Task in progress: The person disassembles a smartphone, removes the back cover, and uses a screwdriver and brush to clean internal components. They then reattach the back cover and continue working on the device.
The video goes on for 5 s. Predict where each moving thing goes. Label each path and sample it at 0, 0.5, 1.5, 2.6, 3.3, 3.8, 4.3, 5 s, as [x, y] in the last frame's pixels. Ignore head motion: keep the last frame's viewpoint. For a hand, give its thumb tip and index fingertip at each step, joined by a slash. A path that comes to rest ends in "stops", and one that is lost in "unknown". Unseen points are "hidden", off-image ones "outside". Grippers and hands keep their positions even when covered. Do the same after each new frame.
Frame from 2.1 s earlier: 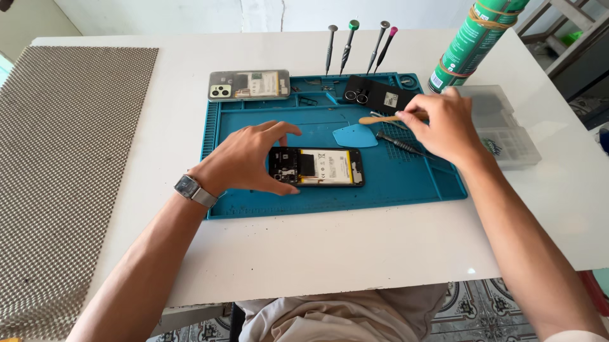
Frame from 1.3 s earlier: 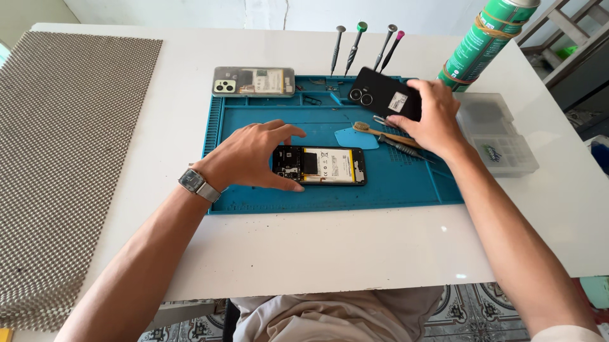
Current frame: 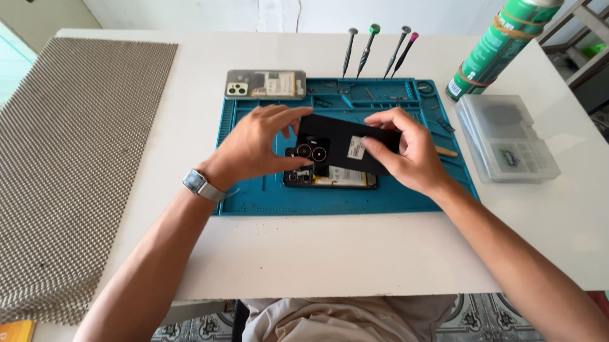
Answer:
black phone back cover: [346, 144] [332, 160] stops
left hand: [307, 166]/[311, 109] [293, 185]/[293, 131] [289, 193]/[287, 144] [290, 193]/[290, 144] [290, 194]/[295, 141] [290, 196]/[299, 146] [301, 153]/[297, 144] [309, 158]/[299, 141]
right hand: [363, 144]/[367, 124] [343, 194]/[348, 138] [345, 194]/[343, 145] [344, 195]/[345, 145] [342, 198]/[334, 143] [341, 189]/[337, 142] [340, 189]/[336, 143] [355, 158]/[356, 149]

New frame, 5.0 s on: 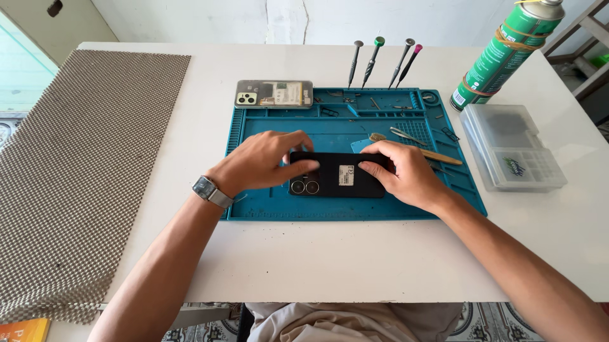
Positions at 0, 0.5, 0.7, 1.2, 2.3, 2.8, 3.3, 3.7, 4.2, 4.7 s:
black phone back cover: [337, 175] [338, 175] [337, 175] [337, 177] [347, 161] [345, 161] [346, 167] [346, 163] [342, 155] [339, 149]
opened smartphone body: [337, 177] [338, 177] [337, 177] [337, 178] [347, 170] [345, 163] [346, 170] [346, 167] [340, 163] [337, 154]
left hand: [315, 169]/[306, 152] [315, 208]/[336, 153] [315, 207]/[337, 154] [317, 200]/[339, 154] [331, 176]/[337, 168] [331, 170]/[332, 161] [330, 176]/[334, 167] [332, 168]/[334, 155] [329, 170]/[314, 119] [279, 106]/[294, 157]
right hand: [360, 169]/[361, 160] [360, 169]/[361, 159] [360, 169]/[361, 159] [368, 158]/[362, 161] [378, 154]/[367, 140] [369, 168]/[379, 153] [364, 177]/[358, 166] [366, 175]/[364, 163] [367, 177]/[363, 159] [363, 166]/[357, 159]

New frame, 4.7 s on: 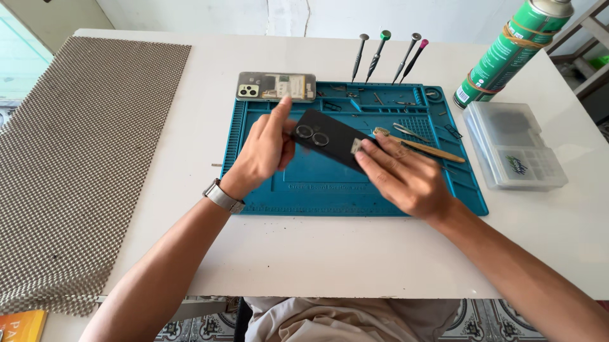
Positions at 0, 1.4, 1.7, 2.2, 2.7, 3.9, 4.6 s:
black phone back cover: [343, 142] [342, 142] [355, 144] [358, 153] [363, 159] [351, 166] [350, 172]
opened smartphone body: [341, 146] [342, 145] [355, 146] [358, 153] [363, 156] [351, 166] [350, 173]
left hand: [282, 96]/[296, 150] [295, 109]/[320, 132] [307, 121]/[322, 139] [315, 131]/[321, 135] [325, 145]/[320, 140] [347, 179]/[332, 163] [350, 185]/[335, 168]
right hand: [367, 160]/[361, 152] [357, 187]/[364, 144] [406, 120]/[386, 139] [410, 131]/[405, 148] [383, 150]/[412, 149] [368, 169]/[370, 155] [364, 177]/[368, 164]

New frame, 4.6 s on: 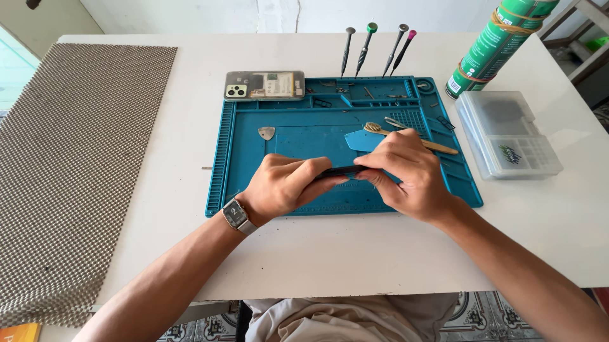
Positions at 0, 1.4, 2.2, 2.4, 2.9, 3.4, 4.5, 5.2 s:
black phone back cover: [341, 171] [328, 141] [330, 147] [332, 150] [334, 154] [336, 150] [329, 151] [341, 190]
opened smartphone body: [341, 172] [328, 151] [330, 156] [332, 159] [334, 159] [336, 154] [329, 154] [341, 190]
left hand: [341, 184]/[325, 168] [294, 130]/[294, 144] [293, 135]/[301, 136] [296, 138]/[303, 138] [301, 138]/[310, 138] [297, 132]/[311, 118] [298, 123]/[310, 140] [329, 162]/[323, 166]
right hand: [355, 175]/[358, 163] [379, 138]/[386, 164] [358, 166]/[343, 153] [367, 166]/[341, 158] [368, 179]/[328, 172] [371, 175]/[325, 171] [343, 180]/[327, 169] [341, 158]/[353, 182]

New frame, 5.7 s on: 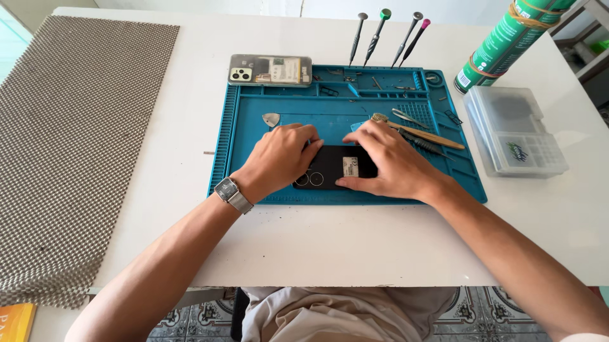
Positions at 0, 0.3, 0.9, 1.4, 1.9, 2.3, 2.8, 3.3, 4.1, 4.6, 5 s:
black phone back cover: [338, 167] [338, 168] [341, 166] [337, 166] [338, 169] [338, 167] [340, 156] [343, 146] [340, 116] [341, 152] [340, 143]
left hand: [320, 143]/[312, 145] [321, 148]/[318, 143] [327, 191]/[330, 153] [319, 192]/[330, 155] [320, 198]/[321, 143] [316, 200]/[317, 152] [318, 182]/[318, 128] [321, 161]/[319, 122] [298, 124]/[289, 117] [278, 154]/[293, 144] [307, 153]/[303, 138]
right hand: [338, 185]/[348, 145] [352, 193]/[346, 151] [365, 192]/[354, 155] [359, 193]/[345, 183] [361, 193]/[356, 154] [365, 193]/[358, 165] [362, 180]/[361, 149] [371, 155]/[370, 143] [386, 128]/[389, 99] [368, 181]/[388, 165] [374, 153]/[375, 141]

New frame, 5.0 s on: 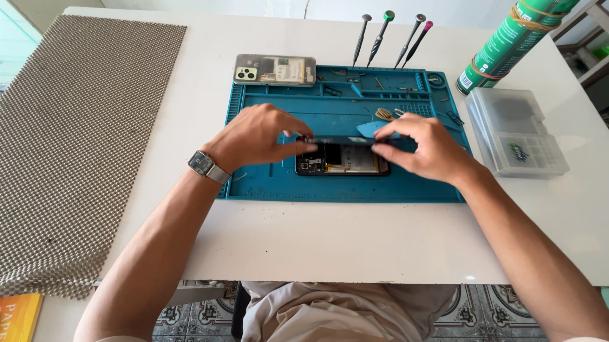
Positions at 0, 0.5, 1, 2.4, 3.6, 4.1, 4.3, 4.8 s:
black phone back cover: [344, 141] [343, 117] [338, 112] stops
opened smartphone body: [343, 159] [343, 159] [343, 159] [357, 152] [353, 153] stops
black precision screwdriver: hidden hidden [421, 117] [425, 94] [405, 107] [402, 113] stops
left hand: [311, 151]/[307, 136] [296, 118]/[287, 113] [316, 136]/[314, 121] [341, 178]/[346, 145] stops
right hand: [377, 152]/[379, 140] [387, 150]/[384, 125] [414, 130]/[418, 113] [413, 108]/[424, 75] [396, 113]/[408, 87] [401, 116]/[409, 95] [394, 111]/[409, 96] [399, 116]/[406, 95]

